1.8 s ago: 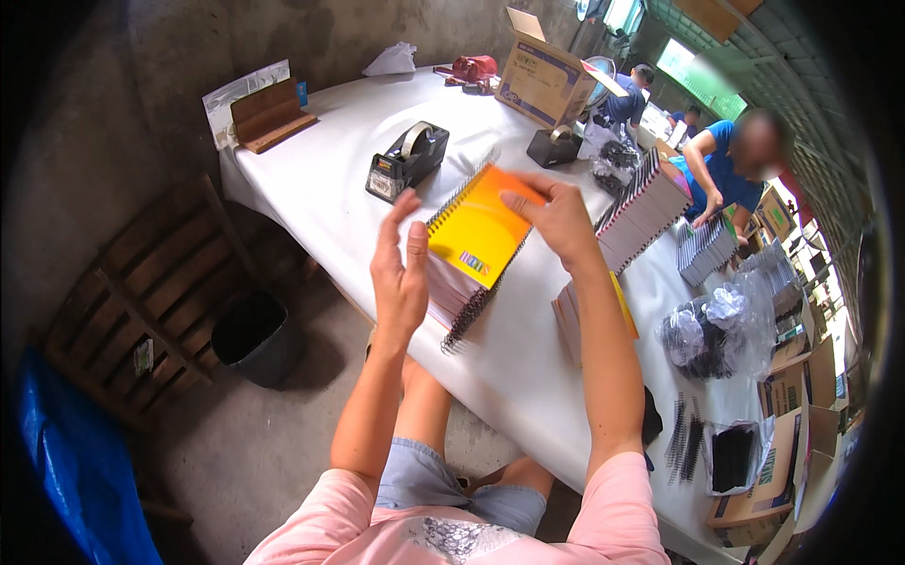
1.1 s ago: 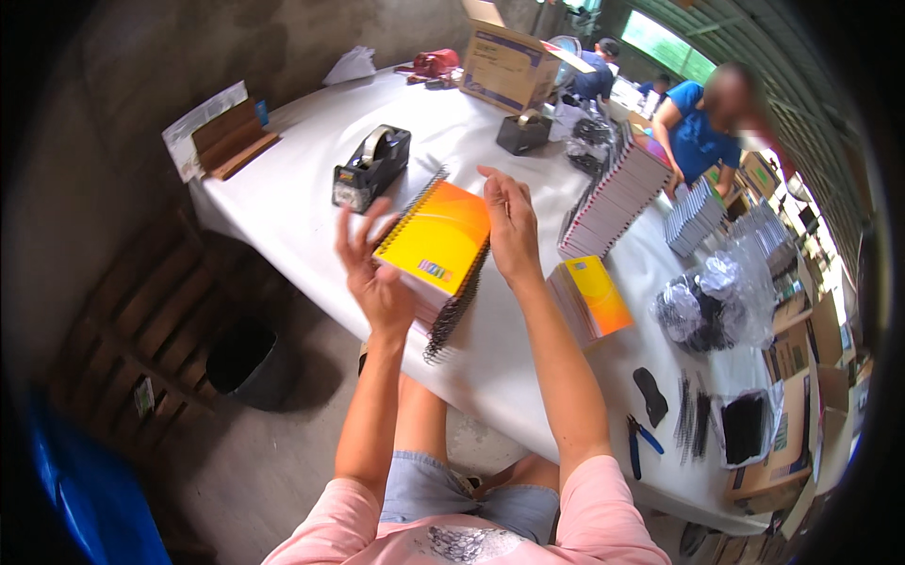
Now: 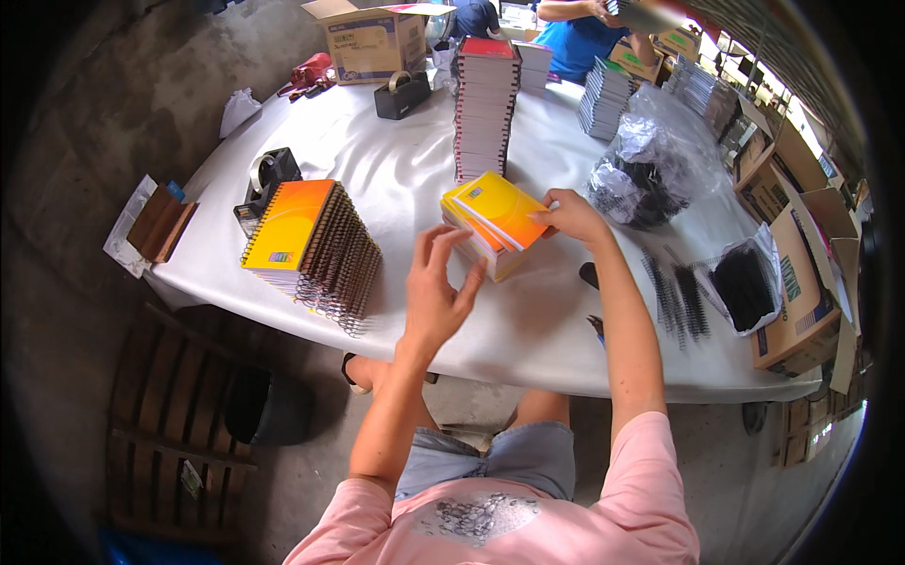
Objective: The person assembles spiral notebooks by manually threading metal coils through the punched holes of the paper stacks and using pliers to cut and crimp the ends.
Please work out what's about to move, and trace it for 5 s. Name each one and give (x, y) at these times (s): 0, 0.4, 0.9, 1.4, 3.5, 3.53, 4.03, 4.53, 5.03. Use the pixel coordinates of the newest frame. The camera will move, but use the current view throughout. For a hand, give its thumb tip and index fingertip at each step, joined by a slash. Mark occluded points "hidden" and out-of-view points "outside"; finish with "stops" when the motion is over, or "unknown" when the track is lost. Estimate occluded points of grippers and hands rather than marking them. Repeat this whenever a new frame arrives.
yellow-orange notebook: (503, 209) (511, 281) (518, 302) (509, 311) (523, 321) (523, 321) (516, 325) (527, 325) (524, 327)
black rubber pad: (593, 277) (593, 277) (593, 277) (593, 277) (601, 276) (601, 277) (587, 313) (586, 312) (545, 316)
black spiral coil: hidden hidden (656, 271) (646, 274) (584, 354) (585, 354) (568, 339) (570, 339) (546, 329)
left hand: (483, 262)/(469, 233) (550, 313)/(541, 261) (556, 319)/(532, 301) (548, 323)/(518, 310) (561, 342)/(520, 313) (561, 342)/(521, 313) (554, 343)/(512, 318) (546, 335)/(510, 304) (539, 338)/(491, 287)
right hand: (529, 215)/(540, 217) (549, 287)/(553, 280) (661, 286)/(665, 267) (645, 284)/(638, 253) (620, 290)/(611, 269) (619, 291)/(608, 268) (580, 316)/(568, 304) (570, 317)/(562, 303) (541, 308)/(526, 297)

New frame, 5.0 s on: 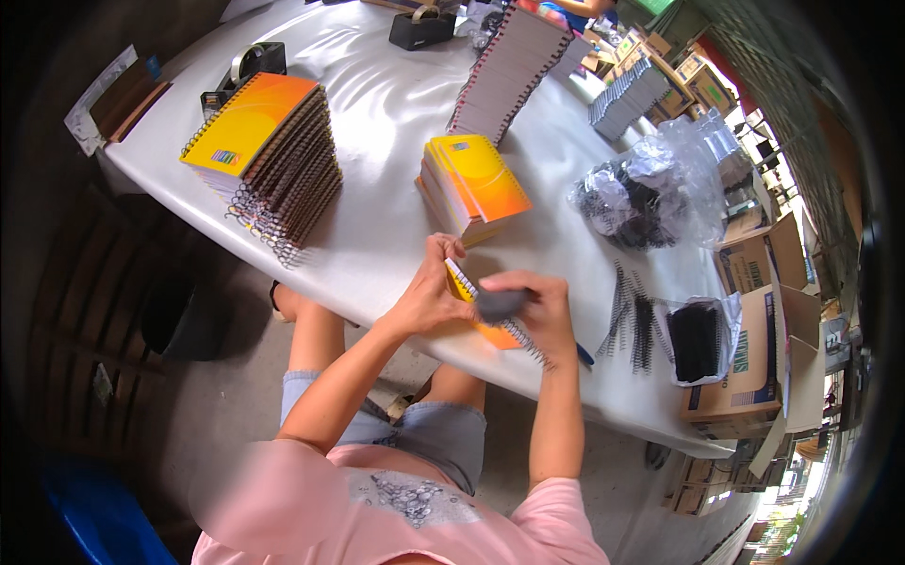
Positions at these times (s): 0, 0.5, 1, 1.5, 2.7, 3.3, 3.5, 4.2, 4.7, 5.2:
yellow-orange notebook: (479, 308) (491, 308) (469, 271) (475, 260) (391, 37) (251, 112) stops
yellow-orange notebook: (481, 177) (481, 177) (481, 177) (481, 177) (481, 177) (481, 177) (481, 177) (499, 183) (448, 293) (449, 287)
black rubber pad: (505, 302) (552, 261) (551, 281) stops
blue-handled pliers: (580, 353) (580, 353) (559, 339) (473, 328) (564, 345) stops
black spiral coil: (499, 315) (504, 301) (484, 264) (495, 261) (373, 63) (282, 111) (284, 130) stops
left hand: (489, 323)/(454, 252) (476, 273)/(458, 256) (457, 286)/(418, 233) (444, 290)/(423, 241) (180, 154)/(187, 127) (198, 142)/(218, 112) (184, 143)/(220, 116) (184, 412)/(112, 339) (486, 321)/(466, 275) (493, 307)/(462, 277)
right hand: (502, 293)/(490, 276) (562, 282)/(572, 253) (548, 353)/(560, 325) (474, 346)/(474, 317) outside (313, 55)/(308, 53) (326, 64)/(315, 66) (522, 205)/(541, 205) (536, 314)/(555, 275) (639, 321)/(643, 305)

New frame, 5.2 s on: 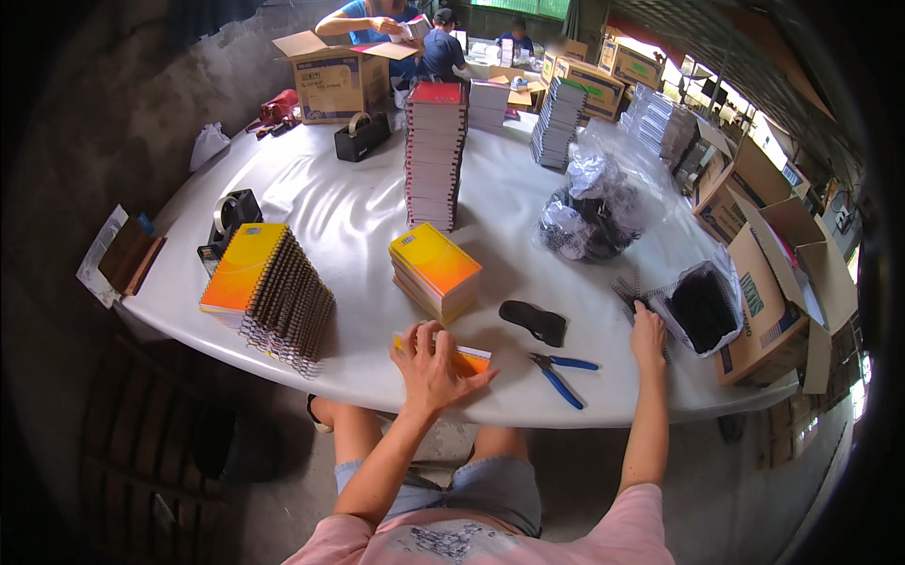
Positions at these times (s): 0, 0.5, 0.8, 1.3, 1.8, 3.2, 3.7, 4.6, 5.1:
yellow-orange notebook: (444, 359) (436, 363) (446, 359) (439, 361) (443, 359) (445, 359) (442, 361) (499, 352) (563, 372)
black spiral coil: hidden hidden hidden hidden hidden hidden (601, 307) (605, 307) (624, 333)
left hand: (488, 363)/(451, 347) (481, 367)/(444, 354) (489, 364)/(455, 351) (482, 368)/(449, 355) (489, 369)/(454, 353) (492, 368)/(455, 351) (489, 370)/(455, 353) (543, 366)/(521, 330) (585, 369)/(600, 325)
right hand: (641, 320)/(639, 304) (591, 323)/(588, 300) (609, 294)/(613, 270) (619, 278)/(626, 272) (612, 299)/(608, 288) (599, 280)/(595, 274) (593, 272)/(586, 267) (591, 270)/(577, 281) (607, 309)/(597, 306)

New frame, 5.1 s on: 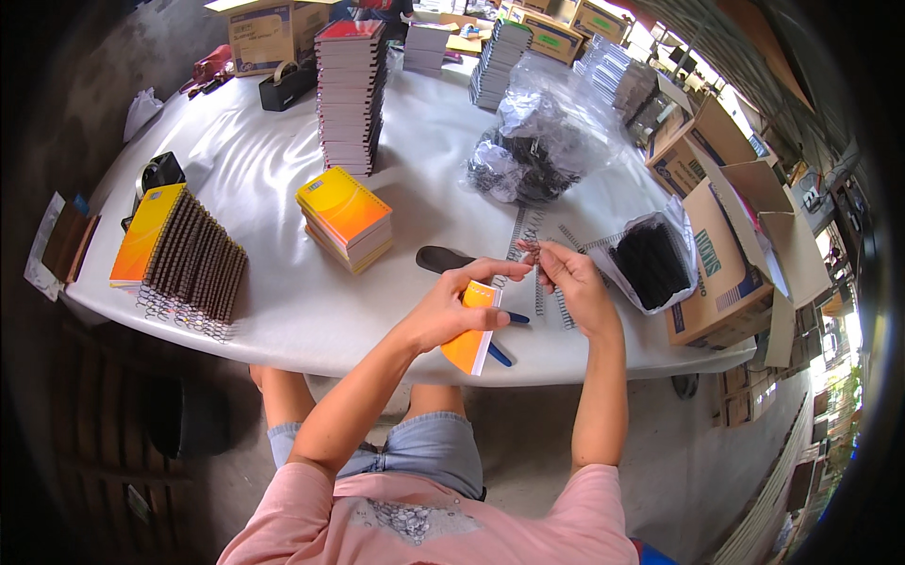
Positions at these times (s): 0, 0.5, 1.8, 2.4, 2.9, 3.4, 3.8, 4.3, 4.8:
yellow-orange notebook: (472, 328) (502, 289) (377, 316) (377, 320) (375, 330) (371, 327) (371, 324) (378, 324) (380, 324)
black rubber pad: (445, 261) (445, 261) (445, 261) (431, 264) (442, 328) (423, 302) (398, 312) (389, 282) (393, 272)
black spiral coil: (553, 282) (588, 275) (439, 328) (438, 341) (422, 358) (412, 347) (424, 346) (393, 323) (384, 318)
left hand: (501, 325)/(523, 274) (533, 280)/(539, 257) (434, 329)/(393, 302) (420, 332)/(380, 307) (411, 346)/(371, 324) (406, 345)/(368, 321) (394, 336)/(361, 303) (395, 337)/(349, 276) (395, 323)/(346, 288)
right hand: (533, 256)/(522, 251) (565, 247)/(571, 255) (446, 336)/(438, 319) (455, 281)/(444, 267) (438, 332)/(428, 326) (441, 316)/(423, 305) (420, 307)/(407, 295) (408, 293)/(393, 280) (405, 280)/(397, 268)

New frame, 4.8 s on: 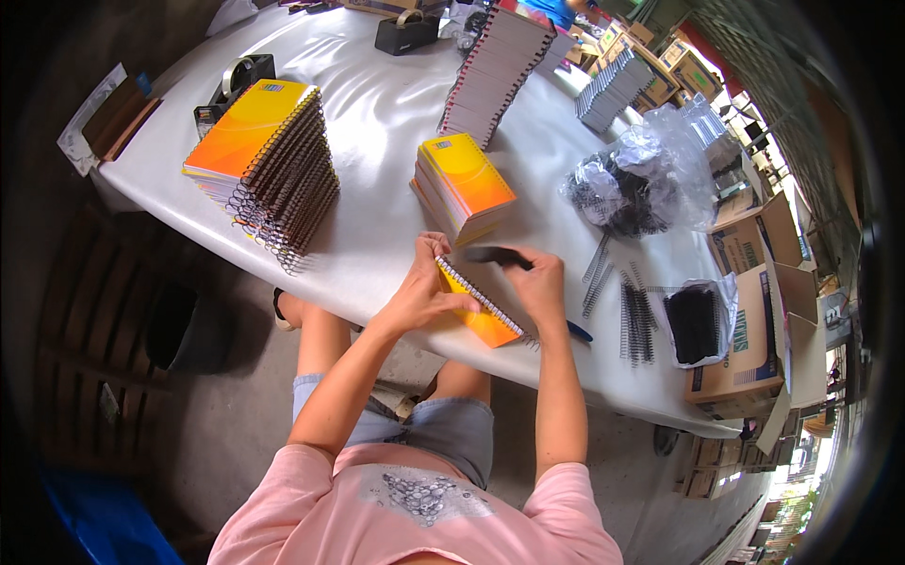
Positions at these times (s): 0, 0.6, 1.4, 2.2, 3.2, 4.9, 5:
yellow-orange notebook: (477, 305) (461, 278) (473, 261) (248, 109) (244, 129) stops
yellow-orange notebook: (467, 172) (467, 172) (467, 172) hidden (487, 187) (439, 280) (440, 280)
blue-handled pliers: (573, 331) (562, 321) (465, 337) (532, 344) stops
black spiral coil: (486, 301) (479, 269) (486, 263) (202, 89) (211, 120) stops
left hand: (481, 306)/(441, 256) (457, 287)/(408, 232) (448, 291)/(399, 260) (186, 159)/(171, 130) (296, 293)/(197, 244) (481, 300)/(452, 272) (482, 299)/(452, 272)
right hand: (500, 267)/(493, 253) (556, 336)/(569, 312) (482, 352)/(449, 339) (333, 57)/(340, 31) (510, 199)/(526, 200) (502, 298)/(499, 281) (505, 297)/(502, 279)

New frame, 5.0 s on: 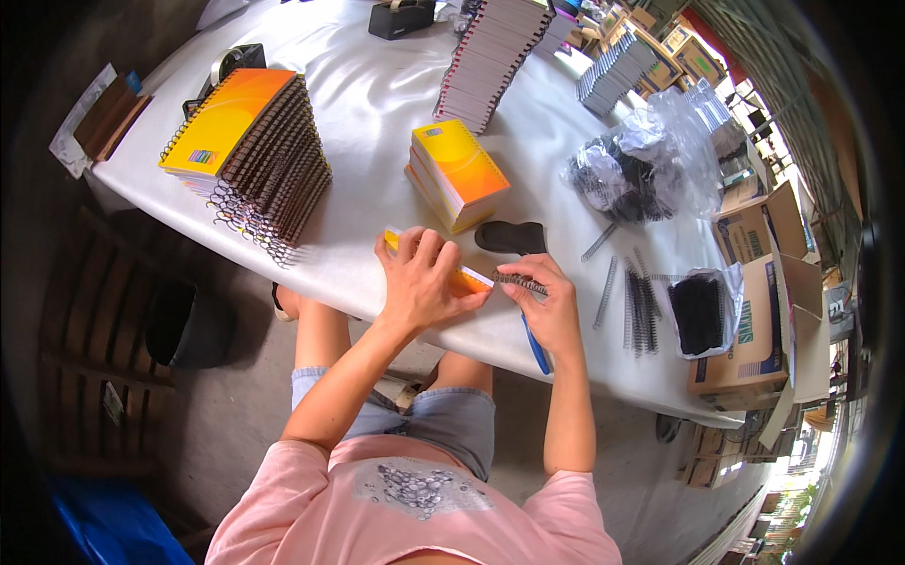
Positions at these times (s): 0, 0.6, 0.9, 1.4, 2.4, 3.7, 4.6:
yellow-orange notebook: (438, 268) (444, 262) (445, 261) (447, 267) (454, 277) (466, 283) (472, 247)
black rubber pad: (511, 237) (511, 237) (511, 237) (511, 237) (493, 276) (502, 229) (536, 255)
blue-handled pliers: (536, 342) (536, 342) (536, 342) (536, 342) (536, 342) (536, 342) (484, 325)
black spiral coil: (520, 284) (520, 287) (522, 296) (522, 319) (507, 322) (474, 276) (485, 254)
left hand: (481, 288)/(449, 261) (489, 297)/(455, 263) (490, 293)/(456, 261) (481, 300)/(456, 262) (480, 303)/(449, 265) (464, 275)/(426, 237) (445, 275)/(405, 229)
right hand: (504, 287)/(502, 268) (510, 290)/(503, 278) (512, 297)/(508, 281) (514, 280)/(504, 268) (507, 275)/(494, 263) (514, 244)/(513, 224) (469, 341)/(479, 304)

